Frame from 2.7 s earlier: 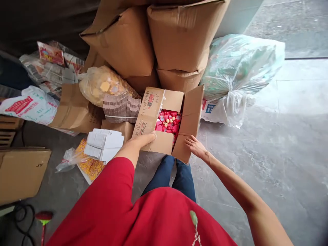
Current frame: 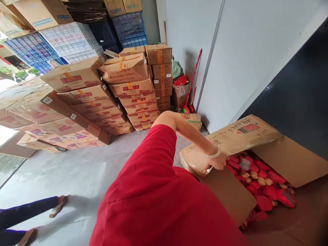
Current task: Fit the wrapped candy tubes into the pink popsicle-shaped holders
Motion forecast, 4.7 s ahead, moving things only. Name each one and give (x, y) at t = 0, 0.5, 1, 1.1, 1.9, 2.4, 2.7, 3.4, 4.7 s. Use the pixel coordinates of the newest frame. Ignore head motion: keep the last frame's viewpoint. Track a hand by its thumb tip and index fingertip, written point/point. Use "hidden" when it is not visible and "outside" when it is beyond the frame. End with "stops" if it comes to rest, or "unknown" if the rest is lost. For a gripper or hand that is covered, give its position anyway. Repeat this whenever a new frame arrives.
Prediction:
large cardboard box of pink popsicle-shaped holders: hidden hidden outside outside outside outside outside outside (317, 94)

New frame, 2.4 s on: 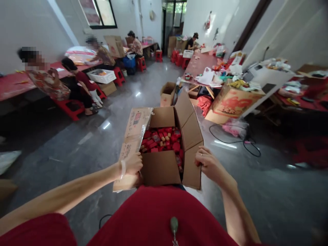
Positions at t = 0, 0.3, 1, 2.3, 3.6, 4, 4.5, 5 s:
large cardboard box of pink popsicle-shaped holders: (161, 146) (157, 135) (141, 116) (124, 125) (125, 134) (125, 131) (125, 134) (121, 136)
left hand: (139, 174)/(137, 167) (140, 168)/(137, 163) (121, 146)/(118, 140) (112, 155)/(109, 152) (112, 161)/(107, 158) stops
right hand: (203, 161)/(199, 165) (198, 143)/(195, 147) (167, 117)/(166, 120) (157, 132)/(155, 138) (162, 141)/(160, 148) (162, 140)/(160, 146) (161, 144)/(159, 150) (159, 146)/(155, 151)

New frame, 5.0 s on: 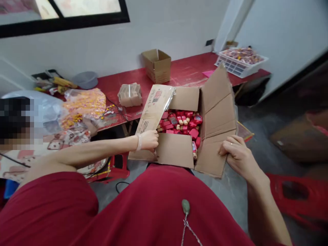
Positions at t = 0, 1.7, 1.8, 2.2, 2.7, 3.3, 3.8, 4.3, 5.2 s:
large cardboard box of pink popsicle-shaped holders: (179, 126) (164, 99) (163, 100) (168, 97) (172, 100) (182, 102) (175, 99) (173, 102) (172, 109)
left hand: (153, 152)/(151, 148) (186, 117)/(177, 116) unknown
right hand: (232, 154)/(225, 158) (181, 100)/(187, 97) (182, 99)/(187, 96) (188, 96)/(192, 93) (192, 96)/(195, 94) (154, 88)/(161, 86) (155, 91)/(160, 87) (170, 107)/(172, 109) (191, 125)/(192, 125)

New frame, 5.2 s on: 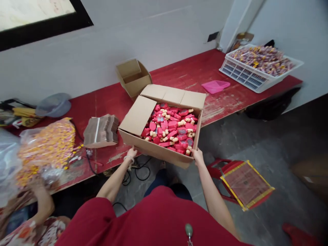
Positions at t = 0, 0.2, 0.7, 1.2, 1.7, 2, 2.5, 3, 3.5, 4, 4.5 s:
large cardboard box of pink popsicle-shaped holders: (167, 128) (167, 132) (164, 130) (168, 134) (175, 136) (177, 142) (164, 148) (150, 151) (137, 156) (135, 145) (139, 120)
small cardboard box of wrapped candy tubes: (134, 79) (134, 79) (134, 79) (134, 79) (134, 79) (134, 79) (134, 79) (134, 79) (136, 86) (174, 77) (190, 75)
left hand: (137, 150)/(134, 144) (139, 137)/(131, 130) (113, 118)/(115, 110) (135, 125)/(128, 123) (140, 117)/(138, 112) (136, 134)/(131, 132) (123, 167)/(121, 168) (117, 192)/(116, 198) (100, 187)/(99, 195) (99, 175)/(97, 188) (104, 139)/(94, 147)
right hand: (189, 148)/(190, 146) (191, 152)/(190, 148) (195, 160)/(193, 159) (204, 156)/(203, 157) (216, 138)/(213, 138) (216, 136)/(215, 137) (187, 117)/(188, 119) (159, 112)/(160, 110) (148, 88)/(149, 88) (189, 72)/(190, 71) (160, 132)/(159, 131)

